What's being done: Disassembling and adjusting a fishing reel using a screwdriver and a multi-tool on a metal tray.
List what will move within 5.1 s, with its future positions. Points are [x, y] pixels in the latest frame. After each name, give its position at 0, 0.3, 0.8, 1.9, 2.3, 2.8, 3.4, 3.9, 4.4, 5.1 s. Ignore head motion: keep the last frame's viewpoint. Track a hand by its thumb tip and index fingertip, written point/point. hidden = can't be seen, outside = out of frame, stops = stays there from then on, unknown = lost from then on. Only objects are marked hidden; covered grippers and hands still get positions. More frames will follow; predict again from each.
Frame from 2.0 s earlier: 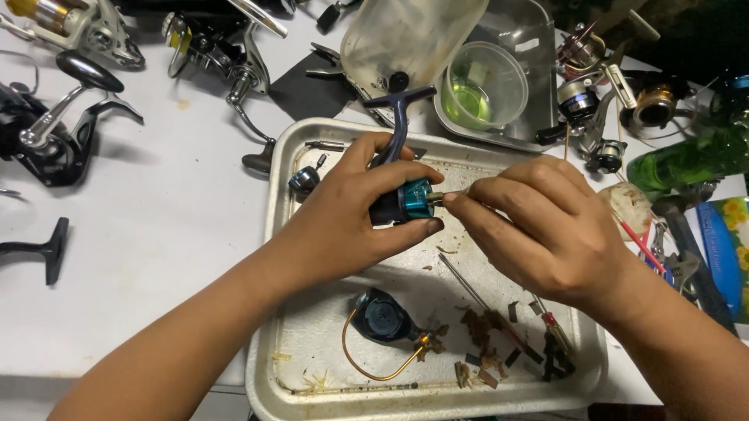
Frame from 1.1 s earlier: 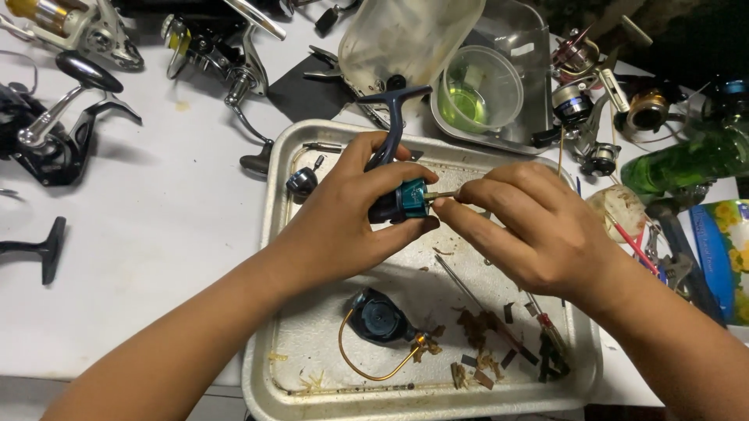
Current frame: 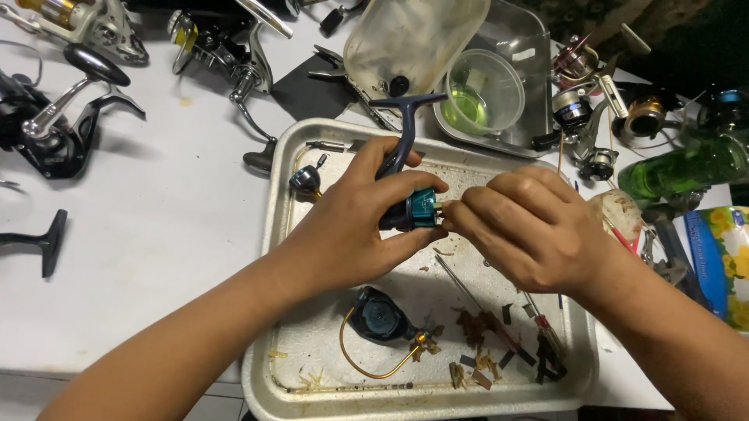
teal and purple reel body: [410, 207] [408, 202] [294, 87] [218, 47] [205, 40] [215, 47] [214, 46] [213, 46] [219, 48] [335, 139]
metal screwdriver bit holder: [331, 146] [331, 146] [331, 146] hidden hidden hidden hidden hidden hidden [451, 164]
small dark screwdriver bit: [440, 213] [438, 208] [399, 111] [288, 61] [277, 50] [284, 57] [284, 57] [283, 58] [286, 60] hidden
left hand: [438, 236]/[444, 187] [436, 228]/[438, 178] [350, 109]/[324, 61] [277, 58]/[232, 14] [265, 46]/[219, 7] [273, 54]/[228, 13] [274, 55]/[233, 17] [270, 54]/[230, 16] [276, 57]/[237, 21] [338, 168]/[356, 128]
right hand: [449, 218]/[452, 204] [435, 211]/[449, 194] [410, 118]/[405, 103] [329, 143]/[335, 150] [317, 146]/[323, 137] [321, 135]/[329, 130] [334, 138]/[322, 130] [320, 142]/[321, 133] [316, 133]/[329, 136] [451, 183]/[447, 162]

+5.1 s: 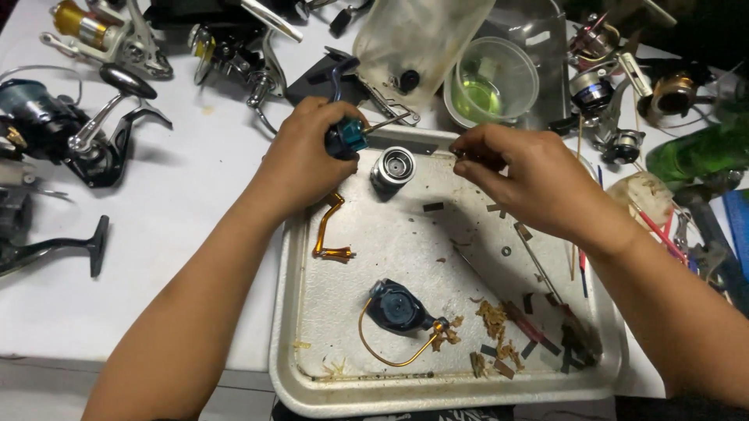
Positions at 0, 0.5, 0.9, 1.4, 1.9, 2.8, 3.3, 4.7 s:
teal and purple reel body: [344, 136] [357, 144] [347, 136] [334, 133] [332, 137] [339, 141] [316, 122] [389, 171]
metal screwdriver bit holder: [458, 153] [406, 156] [395, 151] [389, 139] [384, 147] [391, 155] [389, 138] [467, 199]
small dark screwdriver bit: hidden [395, 149] [388, 144] [377, 137] [370, 147] [357, 158] [350, 164] [350, 164]
left hand: [348, 164]/[364, 124] [395, 160]/[383, 129] [384, 147]/[372, 115] [383, 142]/[365, 125] [379, 146]/[357, 130] [388, 153]/[365, 132] [325, 142]/[328, 110] [423, 191]/[413, 157]
right hand: [459, 172]/[454, 151] [408, 174]/[397, 163] [392, 167]/[381, 154] [394, 146]/[407, 163] [386, 153]/[403, 162] [399, 163]/[414, 176] [396, 143]/[389, 142] [458, 201]/[453, 191]

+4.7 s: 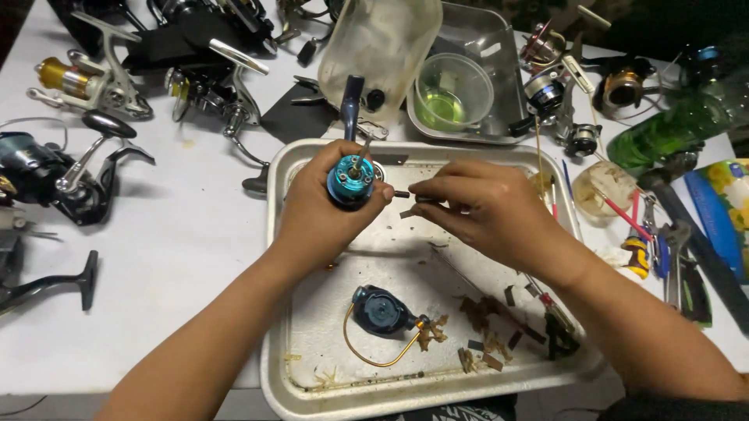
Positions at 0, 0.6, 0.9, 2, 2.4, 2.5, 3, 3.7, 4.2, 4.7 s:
teal and purple reel body: [351, 180] [384, 218] [391, 222] [395, 232] [385, 229] [364, 213] [284, 156] [283, 147] [283, 147] [261, 136]
translucent rectangular plastic tub: [378, 53] [378, 53] [378, 53] [378, 53] [378, 53] [378, 53] [378, 53] outside outside [477, 31]
metal screwdriver bit holder: [426, 199] [446, 229] [450, 230] [453, 236] [444, 234] [427, 217] [357, 149] [346, 138] [344, 140] [325, 121]
small dark screwdriver bit: [400, 194] [432, 223] [435, 226] [438, 234] [424, 230] [405, 213] hidden hidden hidden hidden
left hand: [385, 195]/[372, 165] [418, 219]/[402, 204] [421, 224]/[409, 210] [434, 238]/[416, 224] [425, 237]/[412, 223] [408, 220]/[395, 207] [338, 158]/[306, 142] [332, 150]/[302, 134] [331, 151]/[305, 135] [311, 133]/[280, 120]
right hand: [418, 201]/[412, 192] [439, 232]/[436, 219] [441, 233]/[439, 220] [441, 239]/[443, 217] [447, 241]/[448, 214] [456, 236]/[457, 209] [471, 13]/outside outside outside outside

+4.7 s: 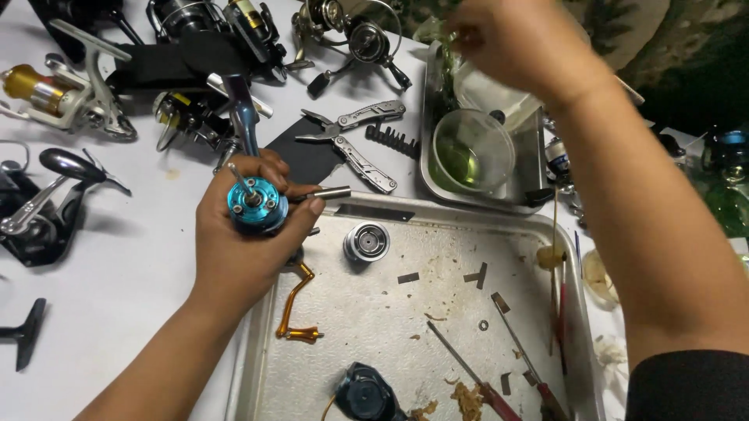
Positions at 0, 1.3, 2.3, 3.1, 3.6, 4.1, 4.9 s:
teal and purple reel body: [256, 205] [208, 185] hidden hidden [364, 311] [389, 318] [182, 275]
silver folding multi-tool pliers: [351, 138] [354, 137] [648, 283] [584, 394] [606, 399] [608, 389] [601, 376]
metal screwdriver bit holder: [334, 193] [297, 164] [305, 185] [359, 272] [390, 322] [413, 319] [400, 331]
left hand: [315, 204]/[281, 188] [275, 177]/[228, 166] [300, 205]/[299, 195] unknown
right hand: [465, 41]/[448, 38] [377, 116]/[362, 107] [739, 353]/[735, 332] outside/[623, 412] outside/[617, 399] [605, 418]/[607, 404] [596, 402]/[593, 398]

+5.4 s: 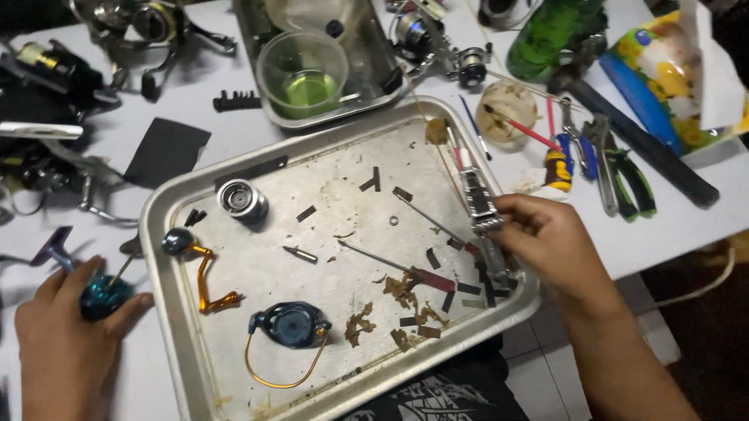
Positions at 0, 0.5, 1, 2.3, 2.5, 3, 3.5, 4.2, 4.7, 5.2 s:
silver folding multi-tool pliers: [482, 213] [399, 185] [342, 174] [359, 213] [365, 229] [371, 242] [340, 235] [338, 246] [307, 223] [260, 238]
left hand: [146, 301]/[96, 263] [84, 296]/[32, 264] [357, 224]/[317, 155] [306, 200]/[324, 175] [313, 229]/[347, 193] [340, 264]/[370, 203] [361, 279]/[319, 237] [355, 289]/[292, 253] [210, 274]/[317, 122] [162, 279]/[306, 170]
right hand: [491, 231]/[482, 210] [430, 203]/[427, 181] [391, 191]/[391, 187] [412, 226]/[404, 218] [401, 250]/[402, 237] [422, 241]/[396, 228] [385, 231]/[368, 204] [384, 230]/[396, 240] [332, 252]/[314, 174] [360, 271]/[361, 96]

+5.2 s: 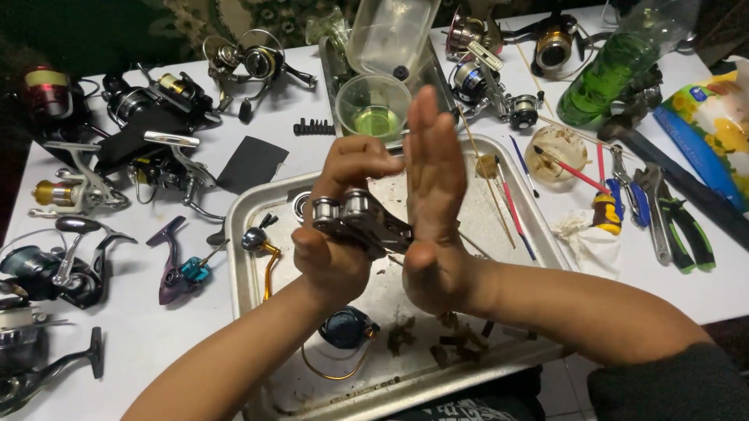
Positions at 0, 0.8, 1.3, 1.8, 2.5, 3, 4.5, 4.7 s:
silver folding multi-tool pliers: [357, 222] [313, 209] [352, 222] [374, 217] [394, 229] [389, 231] [369, 211] [365, 209]
left hand: [293, 240]/[390, 178] [258, 145]/[321, 199] [313, 154]/[358, 216] [339, 144]/[385, 210] [381, 153]/[420, 210] [365, 160]/[430, 188] [322, 151]/[374, 191] [312, 152]/[370, 187]
right hand: [431, 256]/[446, 124] [393, 219]/[390, 197] [381, 274]/[382, 244] [394, 273]/[403, 240] [401, 279]/[412, 254] [402, 282]/[416, 257] [411, 254]/[447, 224] [407, 250]/[448, 219]

